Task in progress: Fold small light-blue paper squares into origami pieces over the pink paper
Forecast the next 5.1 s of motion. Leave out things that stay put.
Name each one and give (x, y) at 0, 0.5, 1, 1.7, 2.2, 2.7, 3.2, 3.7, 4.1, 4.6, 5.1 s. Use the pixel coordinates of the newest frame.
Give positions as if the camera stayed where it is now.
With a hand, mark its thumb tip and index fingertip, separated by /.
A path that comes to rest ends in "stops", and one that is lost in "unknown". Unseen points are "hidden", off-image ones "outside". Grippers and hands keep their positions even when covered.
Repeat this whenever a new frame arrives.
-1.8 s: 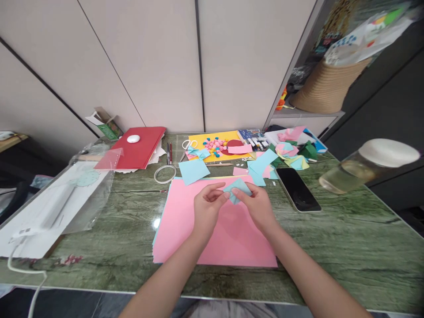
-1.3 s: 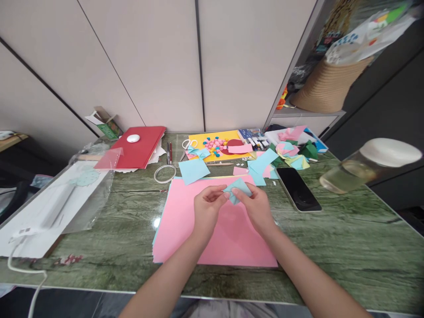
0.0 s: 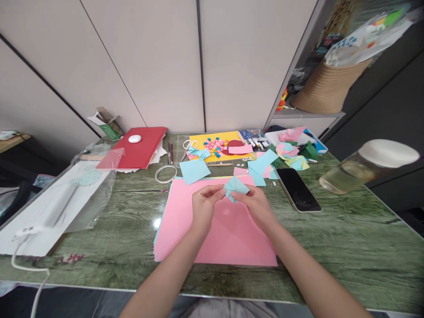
folded light-blue origami piece: (235, 188) (235, 188) (236, 187) (238, 198) (238, 199) (238, 193) (236, 193) (236, 192) (231, 193) (234, 193) (237, 201)
left hand: (225, 190)/(224, 186) (225, 191)/(224, 187) (226, 191)/(224, 186) (231, 195)/(230, 190) (229, 194)/(229, 191) (233, 195)/(229, 186) (232, 196)/(230, 188) (235, 198)/(232, 188) (228, 191)/(230, 189) (231, 193)/(233, 192) (235, 197)/(234, 199)
right hand: (232, 193)/(234, 195) (231, 193)/(231, 195) (228, 194)/(228, 195) (235, 192)/(235, 195) (234, 194)/(234, 198) (234, 194)/(234, 199) (233, 193)/(233, 197) (239, 184)/(242, 192) (235, 191)/(236, 189) (237, 192)/(236, 191) (238, 198)/(236, 200)

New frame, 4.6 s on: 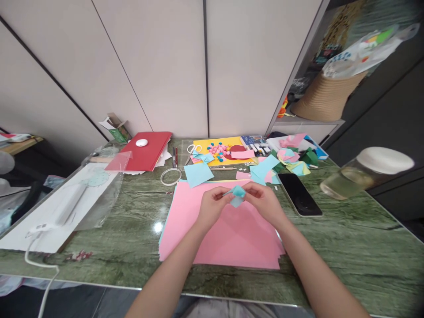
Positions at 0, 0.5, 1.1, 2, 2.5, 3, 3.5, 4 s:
folded light-blue origami piece: (237, 195) (239, 202) (239, 204) (234, 207) (234, 210) (238, 207) (238, 206) (232, 203)

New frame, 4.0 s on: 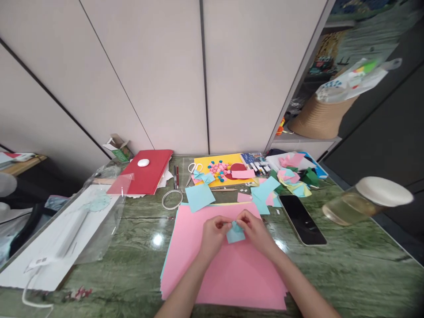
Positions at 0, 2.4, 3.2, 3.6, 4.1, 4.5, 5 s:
folded light-blue origami piece: (235, 232) (230, 169) stops
light-blue paper square: (200, 196) (200, 196) (246, 211) (241, 213) (234, 211) (236, 214) (236, 203)
right hand: (239, 220)/(240, 226) (236, 214)/(232, 214) (242, 226)/(232, 209) (236, 216)/(233, 218) (236, 215)/(242, 223) (252, 203)/(259, 214) (266, 200)/(267, 207)

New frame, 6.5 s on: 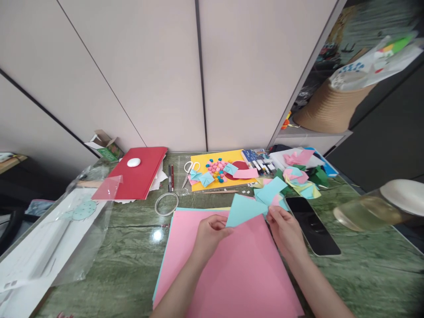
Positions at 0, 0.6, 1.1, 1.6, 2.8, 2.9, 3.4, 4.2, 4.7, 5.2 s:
light-blue paper square: (243, 209) (233, 230) (241, 235) (233, 229) (233, 241) (237, 249) (239, 230) (244, 234) (246, 232) (249, 234)
left hand: (234, 229)/(230, 223) (238, 239)/(235, 214) (232, 231)/(237, 219) (228, 222)/(229, 216) (238, 238)/(234, 222) (242, 242)/(238, 229) (235, 228)/(226, 213) (235, 231)/(235, 231) (241, 235)/(242, 226) (240, 239)/(243, 228)
right hand: (270, 208)/(271, 216) (254, 213)/(253, 220) (244, 224)/(247, 204) (245, 226)/(238, 220) (240, 237)/(239, 229) (240, 236)/(240, 229) (249, 222)/(246, 215) (244, 227)/(247, 231) (245, 231)/(240, 228) (246, 233)/(244, 236)

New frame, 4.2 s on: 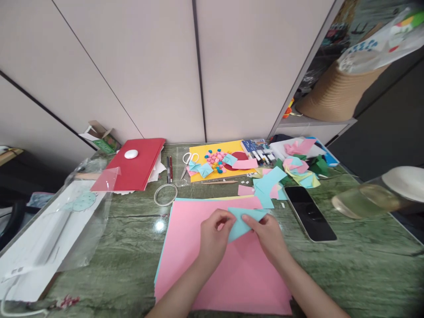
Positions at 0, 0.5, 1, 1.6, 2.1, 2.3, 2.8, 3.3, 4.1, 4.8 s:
left hand: (233, 219)/(233, 219) (239, 224)/(240, 215) (238, 227)/(241, 216) (237, 225)/(238, 213) (236, 223)/(237, 210) (234, 223)/(234, 207) (235, 224)/(234, 205) (237, 226)/(236, 205) (239, 226)/(239, 210) (238, 227)/(239, 208)
right hand: (243, 216)/(245, 219) (243, 219)/(238, 216) (244, 221)/(242, 224) (248, 218)/(245, 217) (247, 219)/(243, 218) (243, 220)/(246, 226) (243, 219)/(252, 230) (245, 219)/(251, 230) (249, 217)/(252, 225) (260, 210)/(265, 222)

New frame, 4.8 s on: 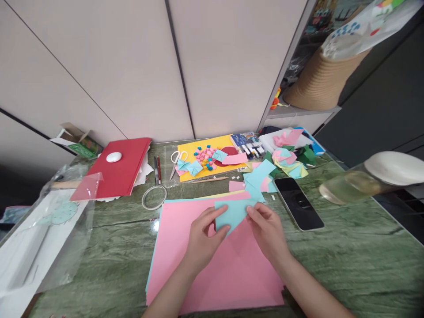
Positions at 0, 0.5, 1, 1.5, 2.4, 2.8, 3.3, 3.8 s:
right hand: (248, 207)/(254, 219) (257, 204)/(259, 209) (263, 201)/(266, 209) (263, 200)/(263, 211) (261, 198)/(257, 213) (263, 201)/(268, 218) (245, 209)/(251, 224) (239, 214)/(244, 227)

